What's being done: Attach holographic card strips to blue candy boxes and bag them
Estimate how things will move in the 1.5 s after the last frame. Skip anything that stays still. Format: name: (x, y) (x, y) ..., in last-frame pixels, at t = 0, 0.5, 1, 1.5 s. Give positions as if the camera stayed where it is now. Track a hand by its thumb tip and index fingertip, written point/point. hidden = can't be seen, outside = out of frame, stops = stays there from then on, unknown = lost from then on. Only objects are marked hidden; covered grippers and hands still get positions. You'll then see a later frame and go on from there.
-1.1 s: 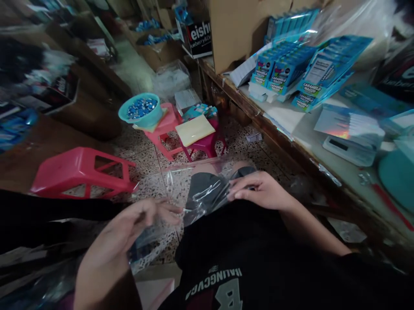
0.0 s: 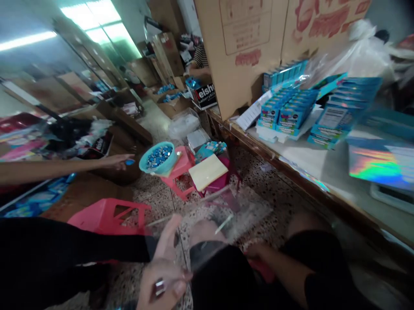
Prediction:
clear plastic bag: (210, 226) (220, 204) (227, 189) (263, 210)

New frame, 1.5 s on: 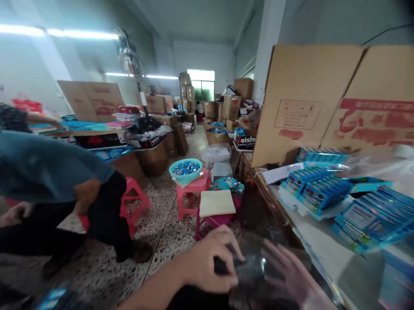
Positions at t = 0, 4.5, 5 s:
tray of blue candy boxes: (378, 215) hidden (260, 289)

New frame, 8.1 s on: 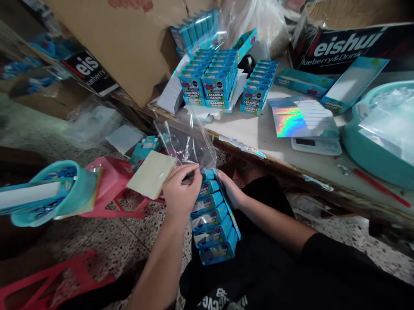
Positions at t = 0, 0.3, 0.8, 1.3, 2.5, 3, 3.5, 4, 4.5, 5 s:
clear plastic bag: (191, 146) (198, 146) (193, 154) (194, 153) (194, 175) (200, 176) (202, 181) (200, 189) (203, 193) (202, 195)
tray of blue candy boxes: (212, 217) (213, 217) (209, 223) (212, 224) (213, 212) (212, 206) (211, 194) (209, 205) (210, 204) (206, 201)
left hand: (198, 171)/(201, 167) (195, 170)/(197, 166) (174, 183)/(173, 180) (175, 184)/(173, 177) (194, 190)/(195, 186) (191, 194)/(196, 189) (197, 204)/(194, 196) (213, 253)/(198, 196) (216, 239)/(197, 202) (212, 230)/(197, 210)
right hand: (215, 174)/(209, 172) (218, 171)/(215, 177) (213, 177)/(209, 181) (216, 176)/(211, 178) (210, 179)/(204, 181) (216, 184)/(212, 192) (222, 194)/(214, 181) (218, 204)/(207, 188) (231, 238)/(215, 185) (225, 225)/(208, 191)

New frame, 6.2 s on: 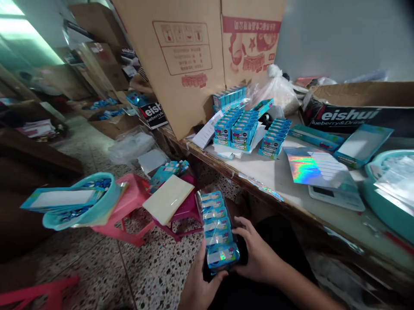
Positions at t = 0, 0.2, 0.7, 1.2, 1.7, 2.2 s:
clear plastic bag: (215, 226) (214, 228) (215, 231) (215, 232) (210, 234) (212, 235)
left hand: (219, 270)/(203, 241) (217, 273)/(202, 244) (211, 280)/(209, 259) (220, 272)/(209, 247) (183, 248)/(192, 235) (205, 222)/(208, 206)
right hand: (236, 268)/(228, 231) (236, 277)/(224, 234) (235, 277)/(227, 251) (230, 281)/(229, 234) (230, 273)/(224, 238) (236, 220)/(228, 210)

